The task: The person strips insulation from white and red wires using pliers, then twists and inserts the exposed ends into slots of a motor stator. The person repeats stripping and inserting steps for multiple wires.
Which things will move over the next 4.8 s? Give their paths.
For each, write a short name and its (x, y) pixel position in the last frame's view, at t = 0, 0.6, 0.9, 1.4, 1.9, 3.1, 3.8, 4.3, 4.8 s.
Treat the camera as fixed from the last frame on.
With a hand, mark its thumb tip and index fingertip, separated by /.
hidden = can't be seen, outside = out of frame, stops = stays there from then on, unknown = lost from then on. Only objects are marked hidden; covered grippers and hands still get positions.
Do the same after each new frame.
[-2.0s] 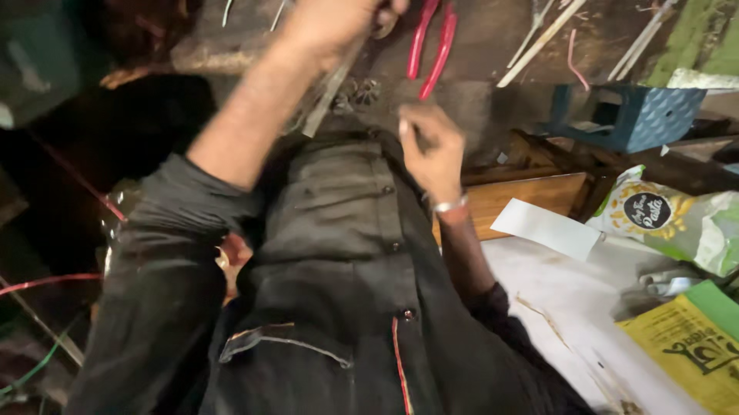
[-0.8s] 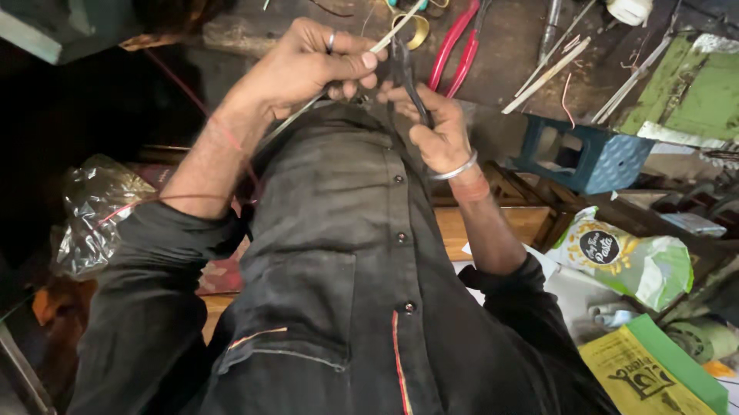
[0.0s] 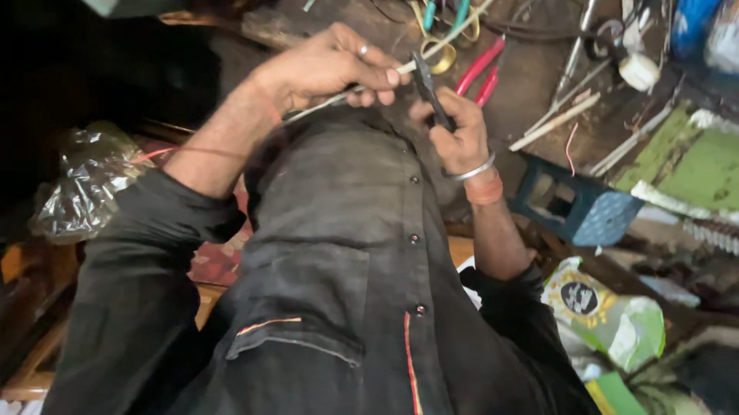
black cutting pliers with teal grips: (430, 90) (447, 7) outside stops
thick cream insulation sleeve: (341, 97) (346, 92) (354, 100) (245, 119) outside (57, 18) (97, 42) (156, 95) (471, 128)
thin white insulation sleeve: (335, 100) (344, 98) (353, 109) (434, 74) (436, 145) (277, 64) (239, 58) (487, 149) (664, 200)
long white sleeve length: (462, 25) outside stops
red enamelled copper wire: (196, 151) (158, 84) (70, 168) (229, 75) (208, 189) (228, 169) (214, 162) (299, 51) (487, 166)
left hand: (391, 76)/(403, 78) (374, 39)/(383, 23) (345, 34)/(350, 18) (147, 29)/(158, 9) outside (188, 43)/(198, 11) (277, 114)/(297, 108) (335, 59)/(311, 13) (557, 236)/(704, 220)
right hand: (436, 128)/(421, 117) (445, 50)/(462, 31) (353, 146)/(349, 137) (400, 114)/(390, 107) (368, 102)/(364, 85) outside unknown

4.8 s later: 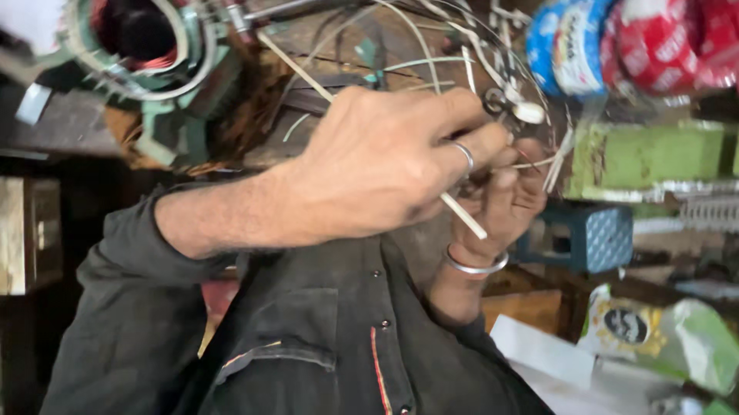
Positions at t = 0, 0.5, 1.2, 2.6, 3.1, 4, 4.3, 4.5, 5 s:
thick cream insulation sleeve: (369, 133) (381, 143) (377, 152) (305, 137) (273, 139) (224, 118) (214, 114) (188, 105) (164, 96)
thin white insulation sleeve: (540, 163) (572, 217) (563, 221) (503, 211) (468, 210) (428, 173) (410, 164) (416, 177) (409, 173)
red enamelled copper wire: (391, 154) (487, 182) (482, 188) (418, 177) (372, 167) (317, 139) (308, 135) (295, 136) (270, 128)
left hand: (447, 180)/(488, 133) (452, 192)/(491, 158) (448, 193)/(490, 161) (376, 188)/(395, 161) (342, 178)/(360, 147) (289, 143)/(298, 118) (279, 140)/(286, 115) (249, 144)/(261, 114) (229, 148)/(241, 113)
right hand: (502, 173)/(517, 145) (523, 210)/(541, 189) (508, 209)/(534, 194) (436, 182)/(485, 165) (395, 170)/(433, 147) (340, 148)/(365, 122) (325, 144)/(349, 123) (326, 148)/(350, 133) (301, 140)/(319, 125)

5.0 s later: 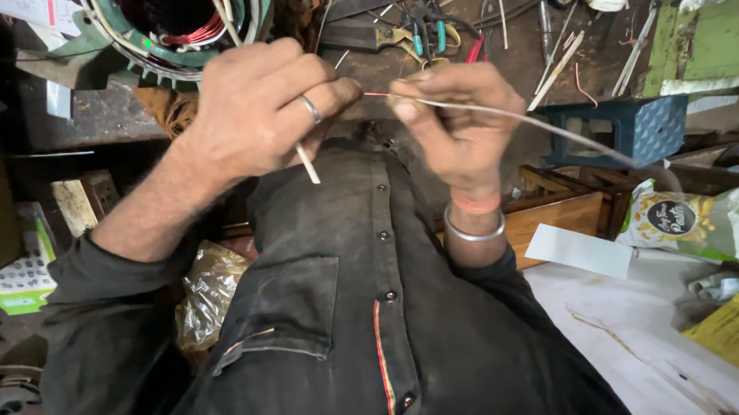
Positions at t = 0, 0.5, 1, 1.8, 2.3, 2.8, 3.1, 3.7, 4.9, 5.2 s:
thick cream insulation sleeve: (263, 81) (249, 78) (239, 70) (218, 43) (249, 65) (226, 47) (197, 37) (219, 46) (332, 112) (270, 127)
thin white insulation sleeve: (543, 124) (497, 127) (443, 75) (493, 96) (501, 78) (477, 80) (476, 90) (484, 91) (376, 92) (349, 86)
red enamelled copper wire: (374, 95) (342, 87) (332, 79) (339, 79) (358, 74) (337, 76) (323, 80) (355, 72) (541, 147) (534, 151)
left hand: (336, 126)/(351, 85) (317, 119)/(330, 75) (308, 94)/(320, 74) (290, 97)/(309, 77) (321, 105)/(325, 66) (301, 106)/(321, 62) (283, 104)/(304, 82) (302, 86)/(303, 71) (443, 149)/(468, 125) (371, 126)/(396, 101)
right hand: (402, 99)/(424, 79) (365, 91)/(379, 70) (341, 83)/(345, 56) (470, 97)/(484, 75) (385, 71)/(377, 62) (347, 79)/(341, 67) (541, 117)/(556, 99) (592, 161)/(597, 130) (606, 183)/(660, 164) (664, 212)/(663, 180)

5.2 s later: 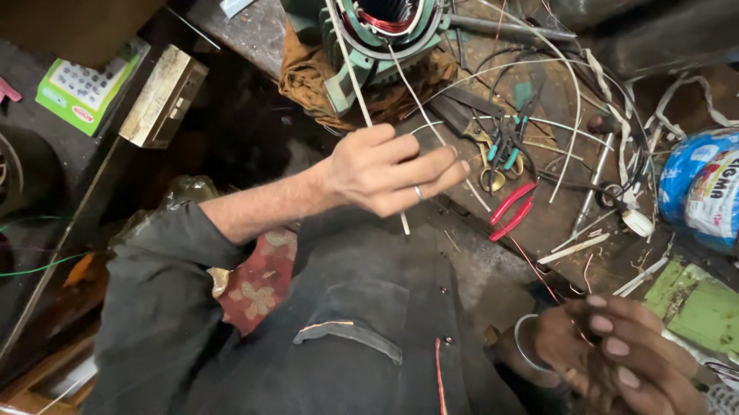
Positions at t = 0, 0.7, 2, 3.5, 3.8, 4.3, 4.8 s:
thick cream insulation sleeve: (366, 115) (386, 184) (548, 321) (597, 389) (606, 382) (591, 335) (531, 315)
thin white insulation sleeve: (436, 130) (433, 128) (433, 128) (433, 128) (421, 135) (436, 157) (423, 139)
red enamelled copper wire: (533, 267) (509, 284) (592, 279) (551, 317) (522, 259) (510, 238) (475, 222)
left hand: (429, 168)/(462, 159) (471, 256)/(478, 231) outside (532, 318)/(553, 301) (501, 255)/(520, 236) (475, 219)/(495, 198) (459, 221)/(487, 208)
right hand: (608, 392)/(618, 367) (557, 344)/(561, 334) (495, 265)/(498, 254) (536, 346)/(545, 336) (546, 318)/(550, 312) (519, 268)/(529, 263) (474, 238)/(486, 235)

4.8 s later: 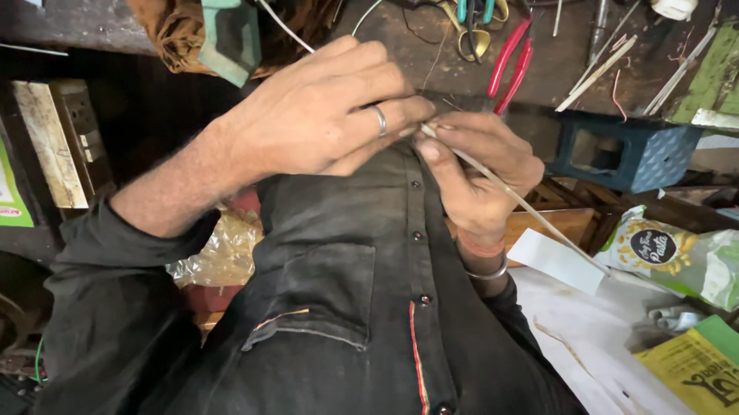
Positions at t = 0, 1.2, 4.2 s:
thick cream insulation sleeve: (520, 202) (353, 139) hidden
red enamelled copper wire: (420, 124) (258, 26) hidden
left hand: (400, 135)/(423, 107) (236, 40)/outside (134, 205)/(109, 141)
right hand: (430, 139)/(442, 130) (260, 41)/(274, 22) (504, 18)/(501, 5)

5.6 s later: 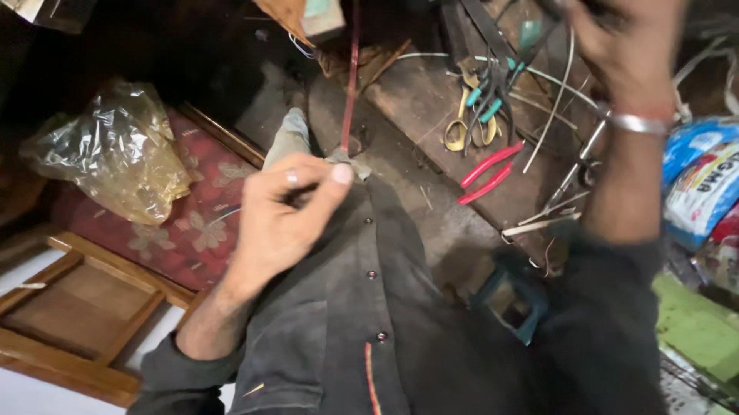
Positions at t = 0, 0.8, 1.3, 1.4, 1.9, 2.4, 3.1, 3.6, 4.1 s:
thin white insulation sleeve: hidden (401, 23) (391, 7) (391, 12) (392, 10) (393, 14) (366, 12) (371, 113) (365, 127)
red enamelled copper wire: hidden (451, 103) (452, 83) (449, 87) (458, 84) (464, 70) (413, 142) (381, 188) (383, 199)
red enamelled copper wire: (351, 81) (398, 100) (375, 16) (374, 12) (371, 4) (390, 60) (382, 47) (349, 105) hidden
green motor stator: (404, 6) outside outside outside outside outside outside hidden hidden
left hand: (344, 178)/(342, 183) (385, 184)/(404, 178) (361, 29)/(410, 35) (360, 24)/(408, 30) (362, 19)/(406, 21) (350, 8)/(400, 5) (358, 4)/(391, 12) (342, 32)/(342, 42) (311, 25)/(303, 33)
right hand: (574, 11)/outside (435, 85)/(447, 86) (433, 60)/(441, 67) (430, 67)/(436, 71) (434, 56)/(439, 64) (440, 43)/(446, 67) (379, 48)/(383, 38) (377, 179)/(380, 161) (377, 198)/(383, 190)

